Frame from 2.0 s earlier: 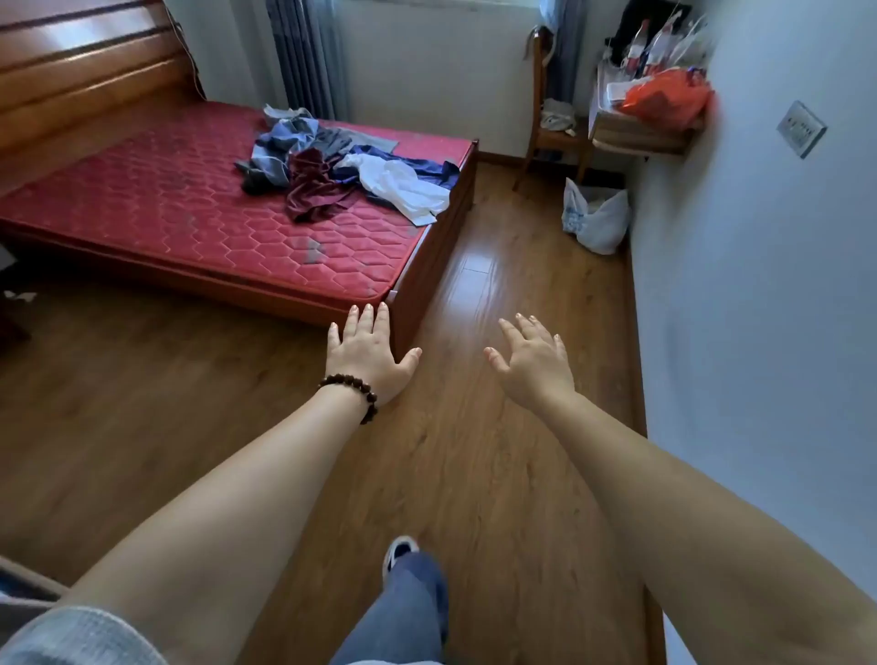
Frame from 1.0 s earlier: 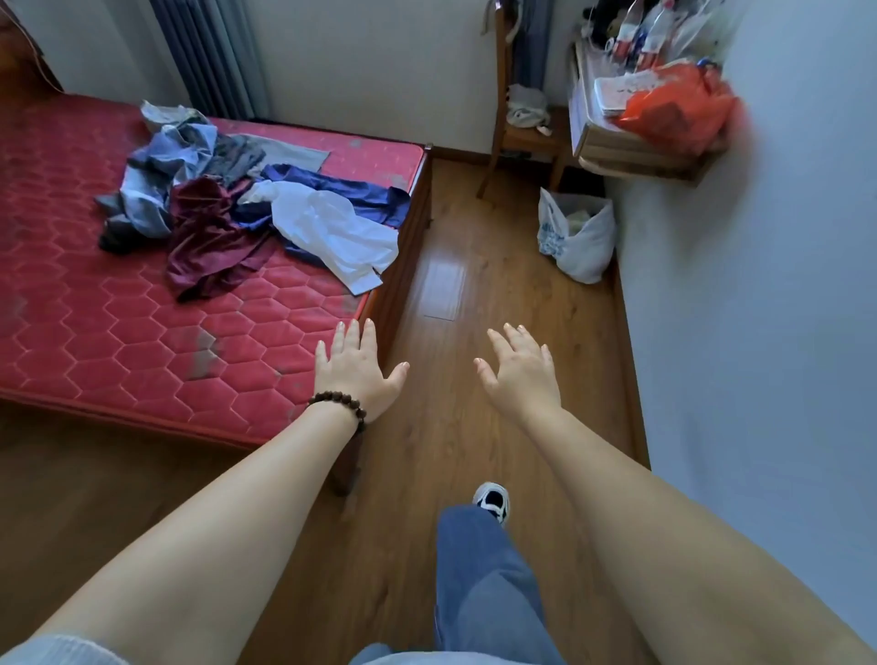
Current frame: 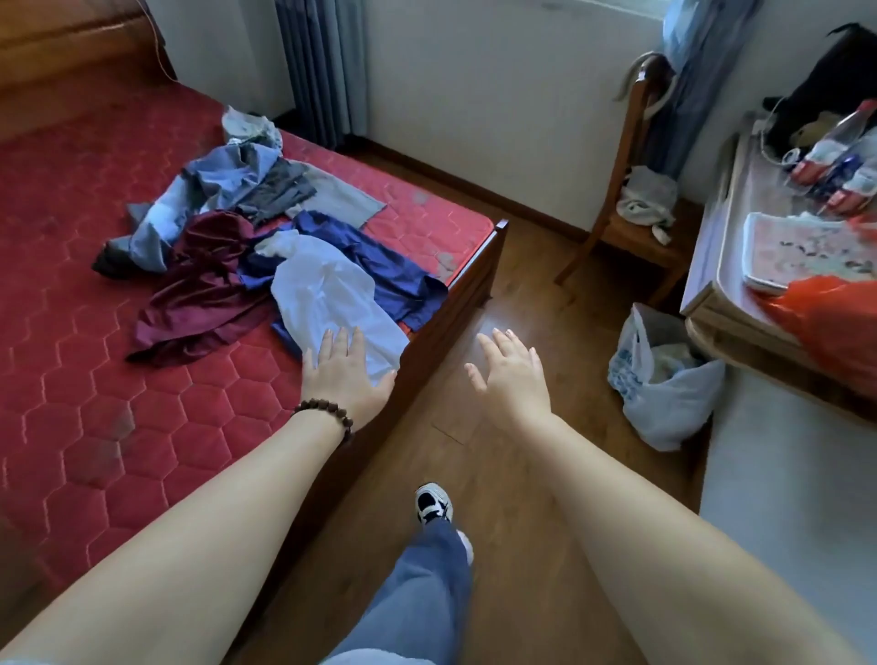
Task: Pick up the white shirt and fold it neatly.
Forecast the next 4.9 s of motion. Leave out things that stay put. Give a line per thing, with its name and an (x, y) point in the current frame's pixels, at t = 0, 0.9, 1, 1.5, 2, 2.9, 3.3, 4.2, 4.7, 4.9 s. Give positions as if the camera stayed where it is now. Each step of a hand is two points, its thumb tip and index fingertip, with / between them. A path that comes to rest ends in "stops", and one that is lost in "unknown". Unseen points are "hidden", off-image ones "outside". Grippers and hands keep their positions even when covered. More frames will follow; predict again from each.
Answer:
white shirt: (326, 293) (326, 293) (326, 293) (326, 293) (326, 293) (338, 300) (315, 265) (240, 42) (221, 1) (205, 1)
left hand: (391, 365)/(354, 321) (311, 236)/(268, 226) (301, 233)/(255, 224) (286, 207)/(239, 202) (272, 210)/(229, 204) (281, 255)/(280, 256) (264, 217)/(263, 212) outside outside outside
right hand: (471, 358)/(482, 329) (379, 196)/(374, 181) (364, 188)/(359, 174) (327, 169)/(316, 160) (313, 175)/(304, 168) (292, 250)/(294, 242) (280, 199)/(284, 204) outside outside outside

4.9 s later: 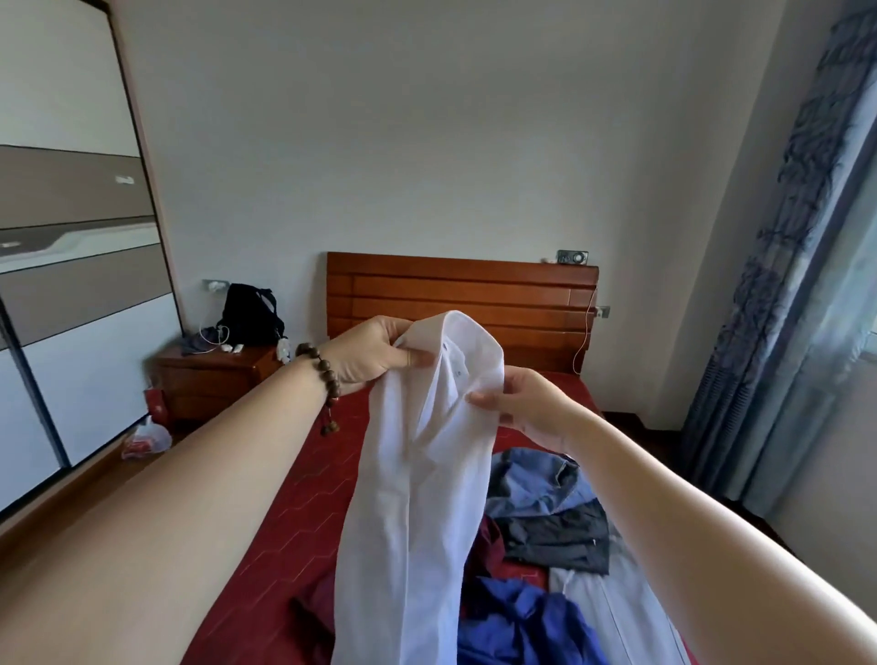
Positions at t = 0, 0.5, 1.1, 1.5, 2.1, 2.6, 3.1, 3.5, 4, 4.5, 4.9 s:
white shirt: (418, 500) (456, 495) (489, 467) (496, 451) (477, 464) (490, 486) (506, 478) (515, 506) (515, 452) (475, 466) (445, 473)
left hand: (434, 362)/(443, 349) (390, 362)/(383, 365) (400, 314)/(407, 334) (441, 321)/(402, 342) (491, 343)/(474, 348) (484, 336)/(481, 338) (427, 374)/(429, 360) (527, 396)/(495, 403) (478, 383)/(477, 399) (478, 362)/(482, 369) (467, 361)/(472, 363)
right hand: (469, 396)/(461, 387) (484, 342)/(509, 352) (531, 312)/(553, 332) (531, 310)/(537, 322) (490, 321)/(463, 334) (476, 339)/(481, 336) (510, 312)/(519, 308) (502, 315)/(513, 312) (542, 328)/(579, 287) (534, 382)/(533, 378) (517, 376)/(515, 369)

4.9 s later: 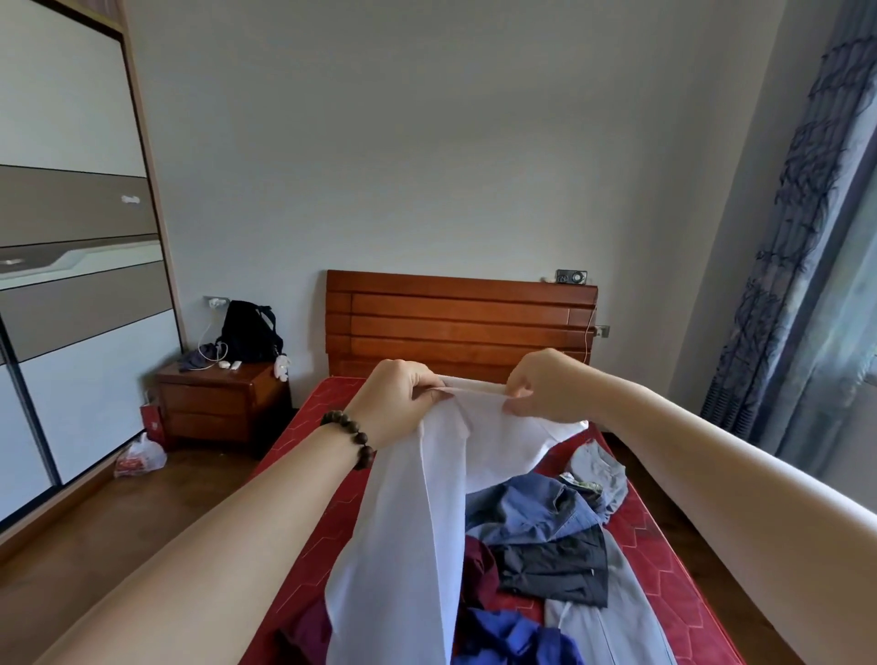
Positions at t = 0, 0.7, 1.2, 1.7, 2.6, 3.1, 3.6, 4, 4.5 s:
white shirt: (408, 514) (506, 524) (454, 525) (423, 555) (170, 621) outside outside outside outside
left hand: (447, 388)/(453, 390) (486, 463)/(486, 448) (454, 430)/(441, 431) (384, 500)/(339, 532) outside outside (67, 602)/(23, 617) (145, 579)/(127, 595) (195, 592)/(195, 574)
right hand: (500, 404)/(498, 397) (535, 341)/(523, 348) (564, 366)/(556, 365) (502, 393)/(500, 392) (130, 492)/(133, 485) (12, 576)/(39, 560) (227, 530)/(232, 521) (271, 519)/(273, 520) (281, 569)/(289, 545)

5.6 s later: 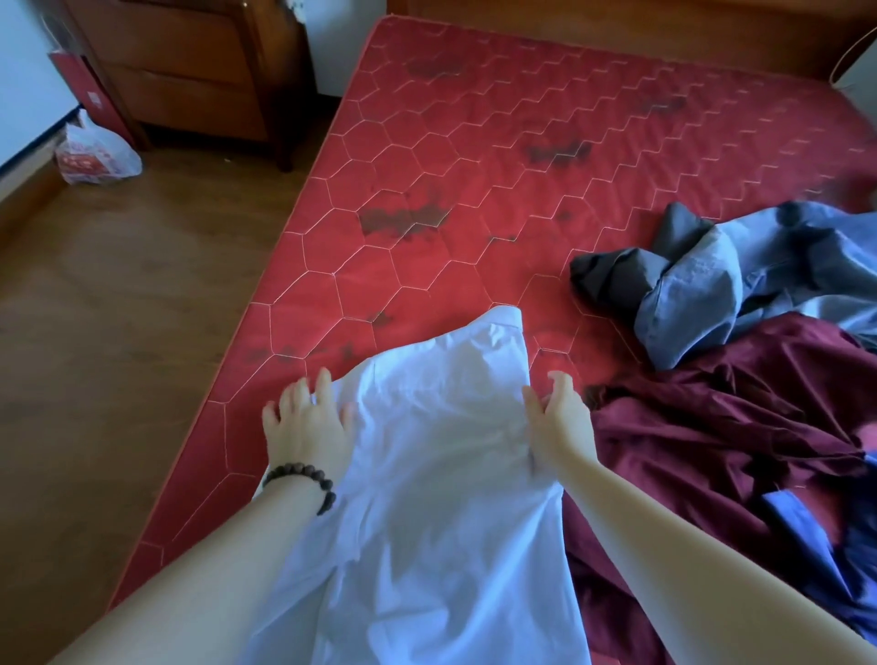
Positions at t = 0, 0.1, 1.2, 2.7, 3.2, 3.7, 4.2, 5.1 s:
white shirt: (432, 507) (435, 502) (423, 462) (423, 462) (456, 628) (475, 552) (472, 511) (463, 487)
left hand: (349, 405)/(323, 378) (346, 395)/(323, 391) (437, 520)/(440, 466) outside outside (160, 613)/(87, 532) (94, 530)/(96, 518) (208, 487)/(195, 458)
right hand: (525, 386)/(547, 374) (501, 386)/(528, 368) (466, 524)/(466, 479) outside outside (273, 634)/(268, 543) (322, 496)/(315, 474) (242, 529)/(230, 467)

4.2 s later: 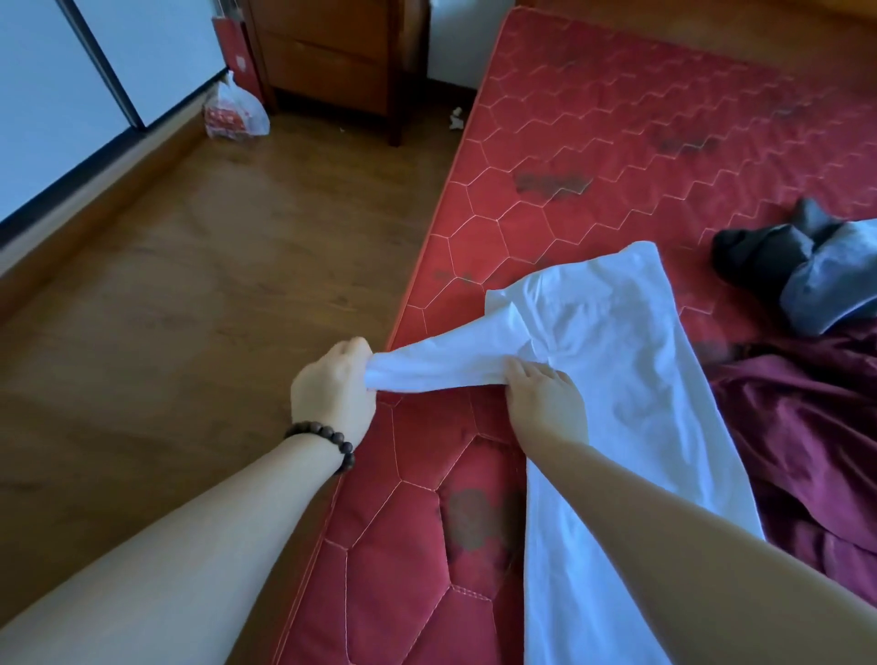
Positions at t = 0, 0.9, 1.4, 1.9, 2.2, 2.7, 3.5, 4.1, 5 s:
white shirt: (623, 432) (610, 414) (579, 427) stops
left hand: (351, 378)/(358, 367) (419, 369)/(399, 348) (374, 360)/(354, 334) (542, 364)/(523, 331) (540, 362)/(522, 320) (538, 361)/(523, 326) (603, 487)/(590, 438) outside (562, 410)/(539, 348)
right hand: (524, 384)/(512, 369) (452, 403)/(444, 352) (472, 370)/(485, 330) (599, 345)/(608, 318) (556, 327)/(549, 295) (611, 280)/(617, 256) (618, 485)/(619, 437) outside (666, 412)/(675, 368)

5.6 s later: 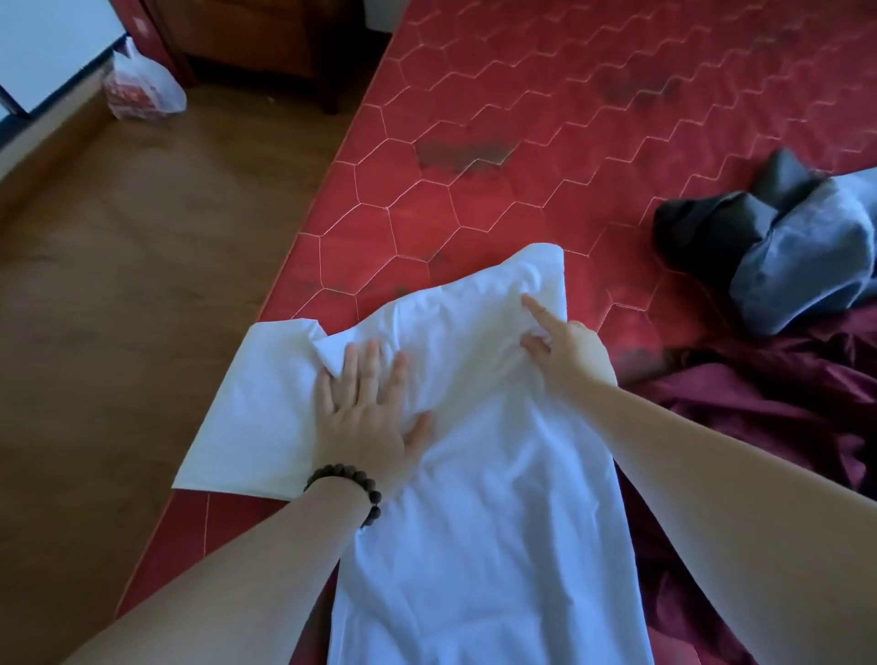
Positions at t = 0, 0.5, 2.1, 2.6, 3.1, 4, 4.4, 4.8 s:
white shirt: (473, 473) (473, 473) (572, 431) (561, 414) (543, 386) (540, 492) (551, 493) (558, 498)
left hand: (426, 410)/(397, 349) (493, 377)/(472, 317) (222, 436)/(220, 375) unknown
right hand: (525, 331)/(521, 291) (601, 326)/(627, 278) (360, 432)/(326, 405) (401, 454)/(354, 400) (252, 215)/(224, 140) (705, 485)/(709, 410) (740, 483)/(734, 430) (723, 473)/(703, 398)

